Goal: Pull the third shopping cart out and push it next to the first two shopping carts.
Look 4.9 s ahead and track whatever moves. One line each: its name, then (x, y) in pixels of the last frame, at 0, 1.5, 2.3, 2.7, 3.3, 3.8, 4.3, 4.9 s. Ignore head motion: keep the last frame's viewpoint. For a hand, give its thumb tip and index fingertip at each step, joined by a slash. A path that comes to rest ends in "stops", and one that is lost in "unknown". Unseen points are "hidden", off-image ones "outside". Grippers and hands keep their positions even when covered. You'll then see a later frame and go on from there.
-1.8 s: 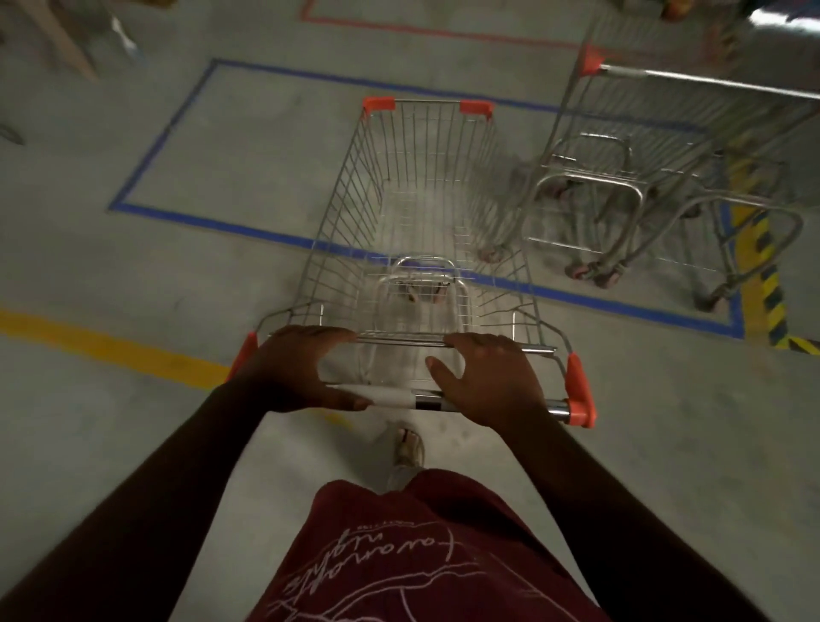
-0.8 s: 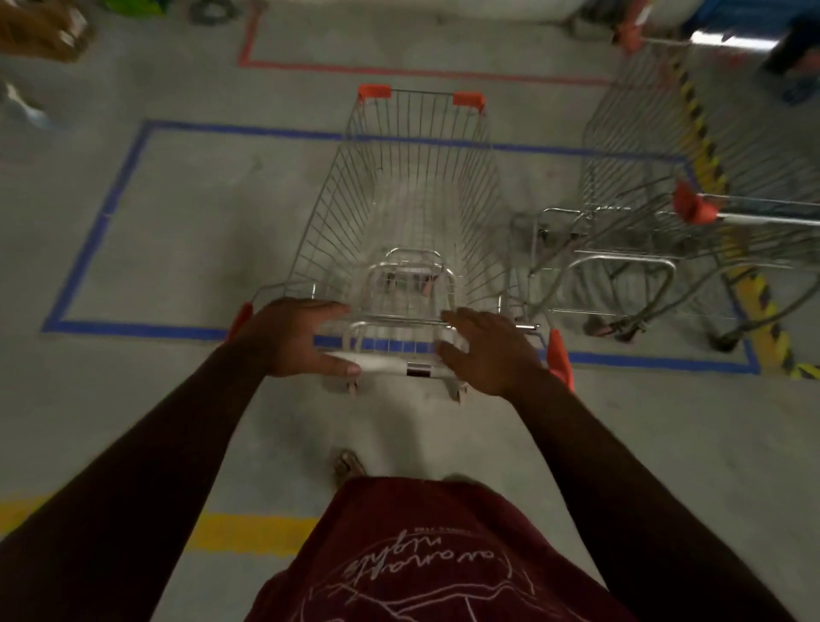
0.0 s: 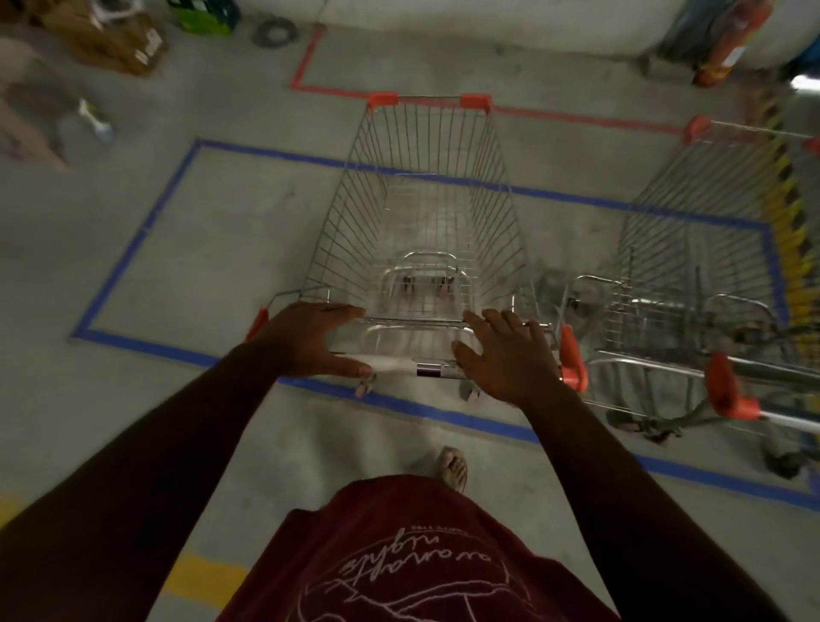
wire shopping cart with white handle sleeve: (420, 231) (498, 225) (525, 233) (535, 235) (535, 233) (536, 235) (529, 235) (529, 232)
wire shopping cart with plain chrome handle: (724, 269) (724, 269) (802, 281) (812, 280) (801, 282) (800, 281) (795, 281) (802, 279)
left hand: (375, 372)/(363, 304) (461, 356)/(452, 292) (714, 405)/(693, 363) (722, 412)/(698, 372) (696, 414)/(674, 378) (700, 420)/(678, 376) (687, 415)/(666, 368) (701, 412)/(671, 366)
right hand: (457, 341)/(467, 308) (576, 341)/(570, 320) (743, 364)/(726, 352) (741, 367)/(729, 354) (726, 370)/(732, 400) (752, 382)/(746, 415) (744, 381)/(740, 410) (728, 407)/(721, 388)

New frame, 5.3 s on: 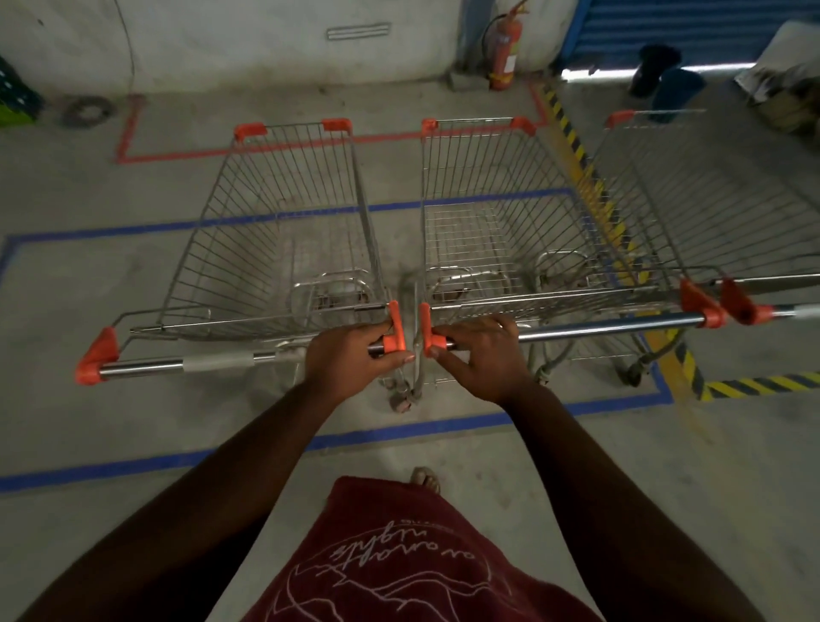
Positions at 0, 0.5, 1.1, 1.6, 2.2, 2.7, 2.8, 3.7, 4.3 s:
wire shopping cart with white handle sleeve: (282, 244) (278, 244) (302, 241) stops
wire shopping cart with plain chrome handle: (512, 231) (510, 234) (510, 234) (508, 225) (539, 225) (552, 233) (558, 233) (581, 231) (607, 227)
wire shopping cart with white sleeve and one front corner cap: (711, 212) (711, 212) (711, 212) (732, 217) (728, 221) (724, 217) (726, 216) (762, 216) (796, 211)
left hand: (411, 353)/(396, 325) (434, 353)/(421, 314) (694, 355)/(689, 328) (730, 323)/(710, 294) (749, 341)/(681, 282) (759, 328)/(682, 280) (766, 330)/(685, 279) (732, 327)/(687, 286) (734, 331)/(689, 283)
right hand: (433, 345)/(436, 332) (477, 371)/(480, 339) (741, 360)/(737, 334) (753, 333)/(754, 302) (753, 336)/(749, 331) (740, 335)/(729, 324) (742, 334)/(725, 317) (749, 330)/(747, 320) (753, 325)/(743, 316)

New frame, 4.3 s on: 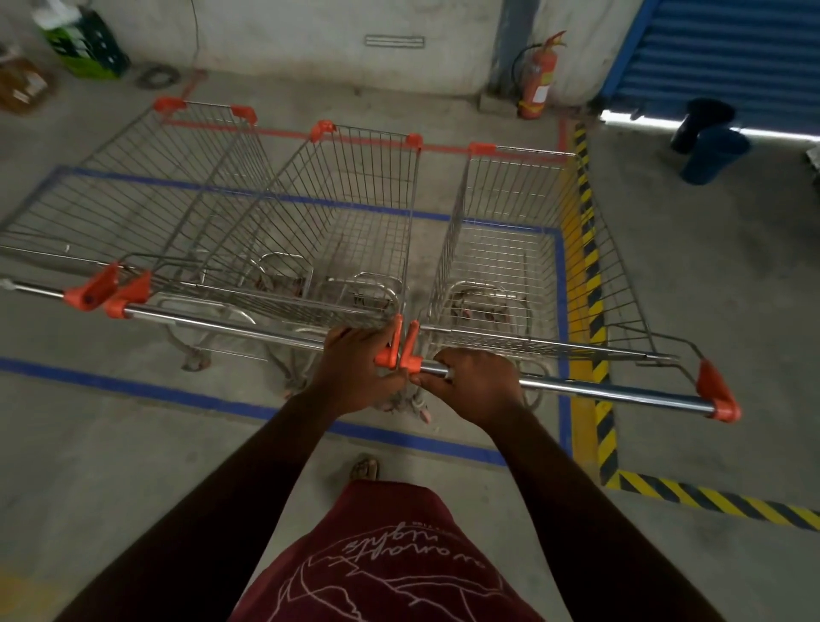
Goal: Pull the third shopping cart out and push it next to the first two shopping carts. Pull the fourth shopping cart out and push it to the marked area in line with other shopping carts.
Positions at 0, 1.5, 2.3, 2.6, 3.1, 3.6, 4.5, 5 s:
wire shopping cart with plain chrome handle: (323, 240) (375, 343) stops
wire shopping cart with white sleeve and one front corner cap: (525, 269) (134, 429) hidden hidden hidden hidden hidden hidden
left hand: (403, 374)/(393, 317) outside outside outside outside outside outside outside
right hand: (415, 373)/(443, 366) outside outside outside outside outside outside outside

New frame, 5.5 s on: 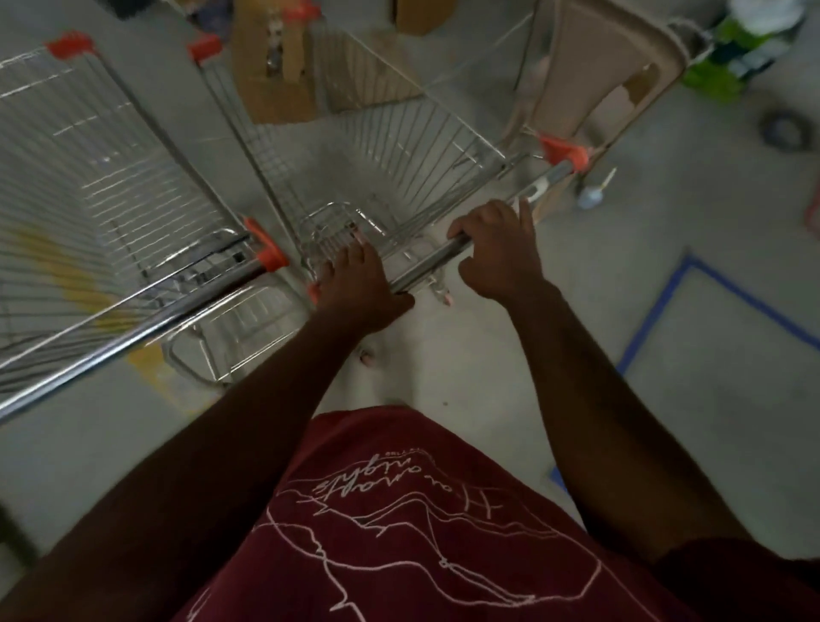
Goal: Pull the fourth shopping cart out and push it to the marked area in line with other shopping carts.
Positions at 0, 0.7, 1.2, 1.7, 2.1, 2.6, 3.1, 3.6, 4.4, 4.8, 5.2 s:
wire shopping cart with torn handle wrap: (352, 167) (392, 284) (491, 463) outside outside outside outside outside outside outside outside
left hand: (414, 298)/(363, 243) (356, 460)/(356, 361) outside/(389, 482) outside outside outside outside outside outside outside outside
right hand: (471, 268)/(455, 242) (427, 436)/(440, 416) (453, 577)/(487, 551) outside outside outside outside outside outside outside outside

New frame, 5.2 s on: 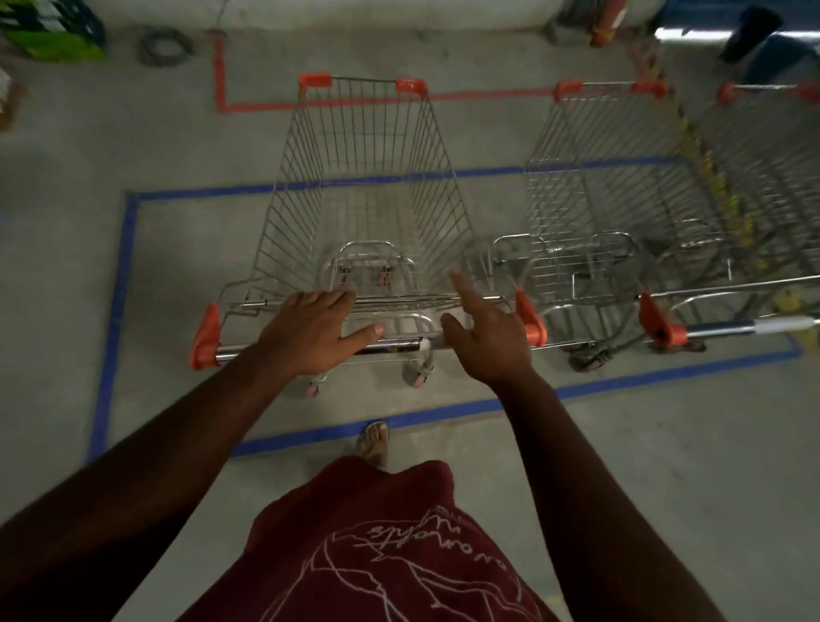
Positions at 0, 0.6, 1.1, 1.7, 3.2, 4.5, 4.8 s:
wire shopping cart with white handle sleeve: (641, 218) (641, 218) (776, 208) (789, 218) (804, 216) outside outside
wire shopping cart with torn handle wrap: (363, 212) (456, 194) (537, 224) (572, 232) (596, 237) (602, 238) (604, 241)
left hand: (381, 327)/(352, 292) (518, 313)/(452, 265) (584, 349)/(499, 301) (616, 359)/(524, 307) (676, 350)/(648, 305) (678, 365)/(664, 312) (679, 362)/(664, 311)
right hand: (448, 314)/(454, 275) (576, 297)/(566, 275) (663, 308)/(661, 300) (669, 313)/(665, 326) (693, 332)/(678, 324) (698, 350)/(682, 335) (695, 349)/(680, 334)

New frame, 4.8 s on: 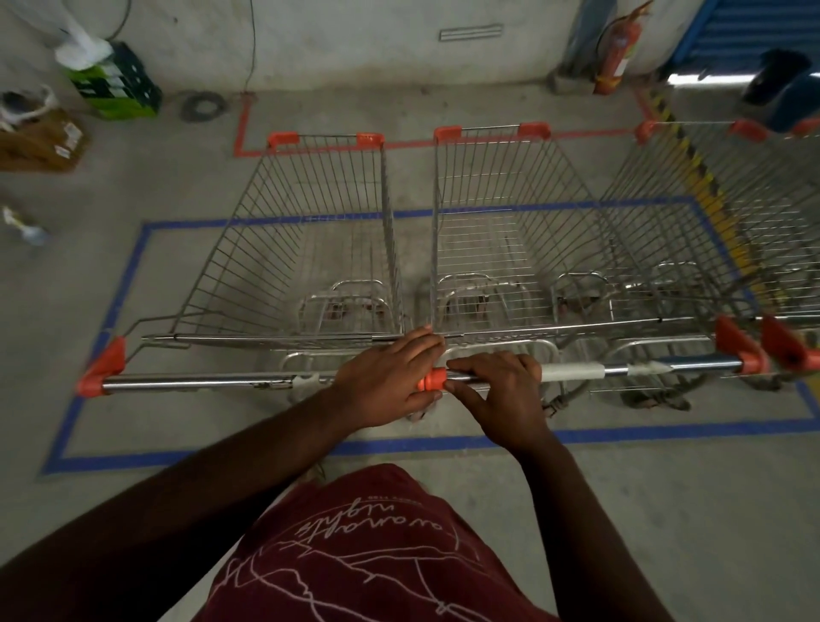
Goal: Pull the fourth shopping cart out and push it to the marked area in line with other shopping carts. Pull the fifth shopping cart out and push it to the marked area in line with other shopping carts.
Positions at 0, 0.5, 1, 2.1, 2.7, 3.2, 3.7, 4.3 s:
wire shopping cart with white handle sleeve: (528, 250) (522, 251) (424, 280) hidden hidden hidden hidden hidden
wire shopping cart with torn handle wrap: (305, 257) (305, 254) (235, 283) (235, 283) hidden hidden hidden hidden
left hand: (439, 392)/(441, 338) (427, 380)/(432, 340) (210, 408)/(209, 375) outside outside outside outside outside
right hand: (449, 379)/(451, 363) (443, 368)/(441, 347) (256, 393)/(240, 380) outside outside outside outside outside

